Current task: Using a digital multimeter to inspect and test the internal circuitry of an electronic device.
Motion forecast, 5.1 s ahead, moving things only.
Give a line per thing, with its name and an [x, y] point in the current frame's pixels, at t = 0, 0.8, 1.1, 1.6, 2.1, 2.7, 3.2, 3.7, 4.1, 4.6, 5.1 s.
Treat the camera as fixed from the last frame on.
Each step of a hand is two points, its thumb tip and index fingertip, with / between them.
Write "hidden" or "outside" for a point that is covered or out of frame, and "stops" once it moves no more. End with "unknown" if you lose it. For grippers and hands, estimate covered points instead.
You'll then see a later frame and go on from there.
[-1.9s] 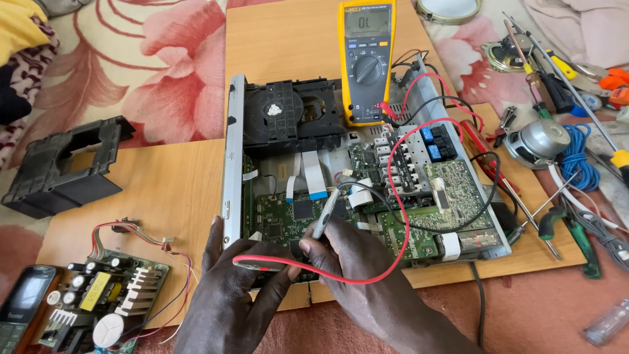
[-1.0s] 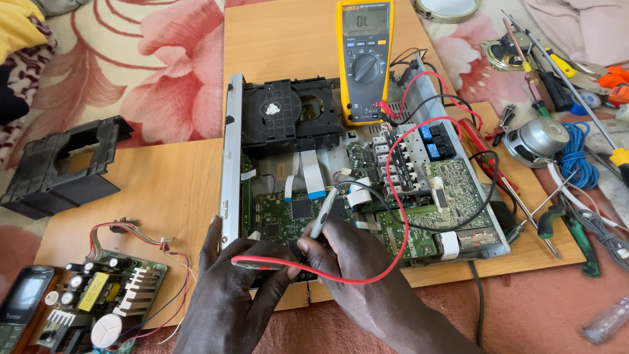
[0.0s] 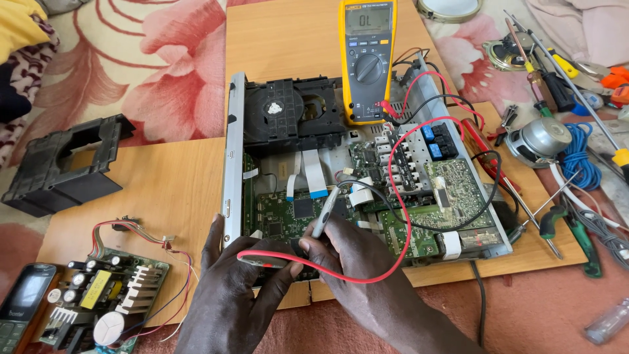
left hand: [296, 267]/[297, 262] [294, 269]/[295, 261] [296, 269]/[300, 259] [298, 267]/[302, 256] [297, 269]/[278, 290] [292, 267]/[281, 286] [295, 265]/[287, 279] [294, 268]/[277, 292] [294, 265]/[282, 288] stops

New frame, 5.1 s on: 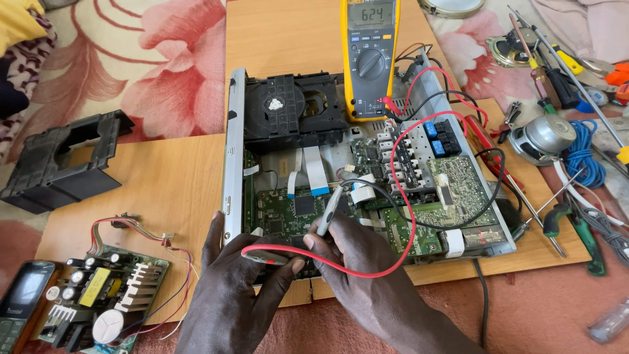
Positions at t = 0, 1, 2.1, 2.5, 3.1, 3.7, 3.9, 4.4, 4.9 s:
grey multimeter probe with black lead: [327, 216] [325, 218] [324, 218] [324, 219] [341, 231] [353, 243] stops
left hand: [298, 264]/[282, 286] [299, 263]/[288, 275] [298, 260]/[301, 252] [297, 260]/[296, 254] [301, 262]/[302, 256] [299, 260]/[296, 256] [300, 260]/[295, 255] [299, 261]/[299, 255] [301, 261]/[296, 268]
right hand: [308, 242]/[314, 240] [307, 245]/[312, 239] [307, 247]/[312, 238] [308, 246]/[313, 240] [319, 255]/[318, 242] [326, 263]/[327, 249] stops

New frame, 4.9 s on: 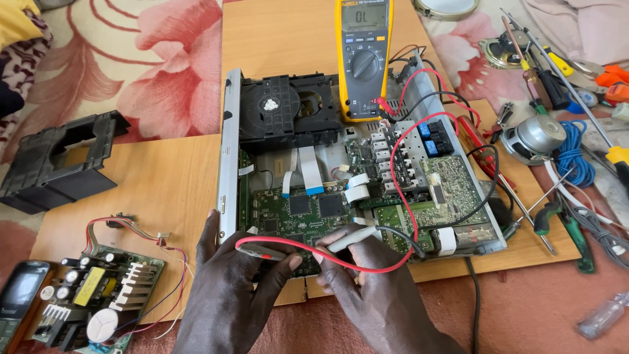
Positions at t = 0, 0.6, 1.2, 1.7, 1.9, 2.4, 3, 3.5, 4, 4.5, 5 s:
left hand: [297, 259]/[292, 266] [298, 258]/[294, 263] [297, 258]/[294, 265] [294, 253]/[291, 251] [295, 254]/[290, 253] [296, 255]/[293, 252] [297, 255]/[293, 250] [297, 257]/[299, 255] [299, 262]/[289, 268] [292, 268]/[292, 275] [288, 264]/[296, 279]
right hand: [325, 260]/[320, 247] [324, 259]/[318, 255] [325, 258]/[321, 251] [322, 257]/[323, 247] [320, 258]/[323, 246] [320, 257]/[321, 247] [319, 256]/[322, 246] [323, 255]/[323, 245] [318, 252]/[319, 244] stops

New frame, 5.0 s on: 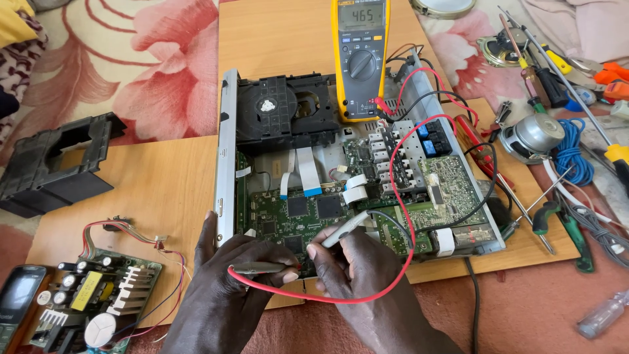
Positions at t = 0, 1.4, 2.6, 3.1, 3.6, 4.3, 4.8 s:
grey multimeter probe with red lead: [262, 267] [263, 266] [232, 230] [244, 200] [194, 185] [232, 195] [254, 180]
grey multimeter probe with black lead: [339, 233] [339, 232] [407, 187] [302, 215] [270, 299] [354, 196] [359, 188]
left hand: [286, 267]/[293, 281] [285, 265]/[297, 276] [269, 225]/[270, 232] [270, 217]/[280, 235] [208, 199]/[221, 243] [271, 200]/[276, 199] [278, 193]/[281, 190]
right hand: [314, 252]/[319, 247] [314, 252]/[320, 244] [374, 204]/[367, 202] [306, 254]/[333, 271] [268, 316]/[274, 313] [338, 198]/[337, 199] [346, 192]/[341, 190]

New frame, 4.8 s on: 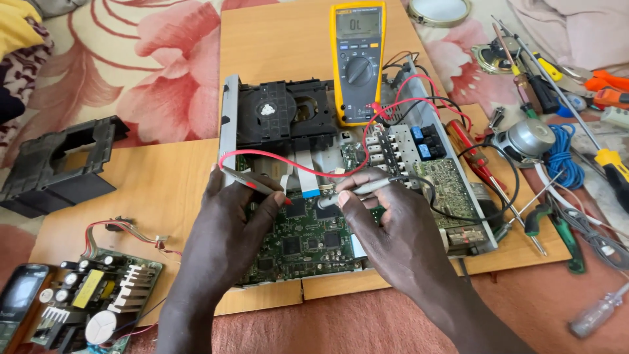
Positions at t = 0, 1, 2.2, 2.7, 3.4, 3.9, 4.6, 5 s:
grey multimeter probe with red lead: [255, 184] [250, 185] [274, 200] [289, 201] [297, 206] [287, 201] [285, 202] [271, 196]
grey multimeter probe with black lead: [356, 192] [357, 193] [368, 193] [373, 191] [372, 191] [379, 190] [376, 203] [375, 206]
left hand: [278, 197]/[280, 193] [277, 195]/[279, 192] [297, 211]/[294, 209] [313, 215]/[308, 213] [318, 219]/[311, 218] [309, 216]/[306, 215] [304, 218]/[300, 222] [290, 211]/[285, 222]
right hand: [343, 196]/[339, 194] [346, 197]/[341, 192] [354, 198]/[352, 194] [362, 192]/[359, 195] [363, 194]/[358, 197] [365, 192]/[363, 193] [362, 199]/[356, 203] [363, 206]/[352, 213]

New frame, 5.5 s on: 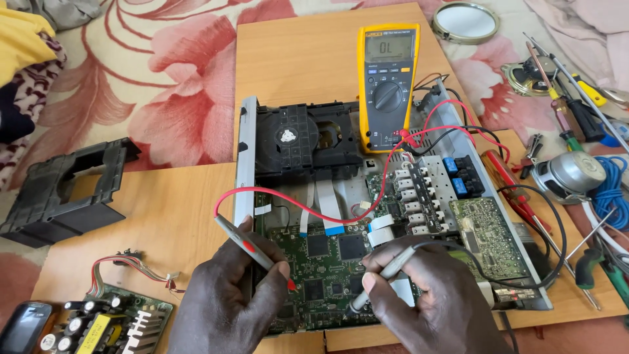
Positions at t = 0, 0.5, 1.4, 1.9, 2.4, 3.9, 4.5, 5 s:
grey multimeter probe with red lead: [253, 250] [284, 270] [315, 287] [311, 283] [315, 283] [315, 276] [314, 277] [301, 252]
grey multimeter probe with black lead: [385, 274] [384, 269] [393, 261] [389, 271] [395, 266] [394, 349] [391, 350] hidden
left hand: [281, 267]/[279, 270] [316, 284]/[311, 287] [342, 296]/[334, 295] [342, 301]/[331, 301] [345, 300]/[334, 305] [343, 297]/[335, 294] [343, 298]/[335, 298] [327, 271]/[314, 273]
right hand: [371, 280]/[371, 273] [371, 271]/[369, 264] [379, 263]/[372, 256] [378, 271]/[370, 269] [382, 267]/[373, 263] [369, 335]/[380, 341] [366, 337]/[378, 335] [428, 329]/[457, 350]

